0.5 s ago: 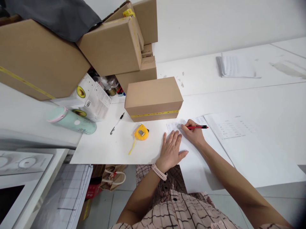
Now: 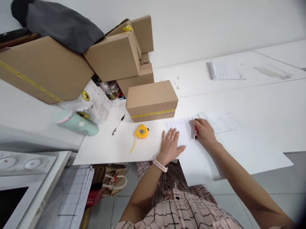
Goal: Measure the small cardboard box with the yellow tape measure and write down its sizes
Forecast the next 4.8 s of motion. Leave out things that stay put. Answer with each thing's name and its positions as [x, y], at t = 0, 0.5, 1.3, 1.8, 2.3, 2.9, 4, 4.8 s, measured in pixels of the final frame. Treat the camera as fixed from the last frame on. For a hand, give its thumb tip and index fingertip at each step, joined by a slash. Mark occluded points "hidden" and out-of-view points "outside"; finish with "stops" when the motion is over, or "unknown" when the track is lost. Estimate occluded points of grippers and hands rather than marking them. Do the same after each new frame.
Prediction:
yellow tape measure: [142, 132] [142, 132] [142, 132] [142, 132] [164, 133] [111, 98] [123, 98] [163, 136]
right hand: [196, 127]/[190, 121] [203, 127]/[197, 119] [204, 126]/[198, 120] [202, 126]/[198, 122] [177, 124]/[173, 124] [176, 82]/[180, 84] [174, 87]/[174, 90] [160, 77]/[161, 81]

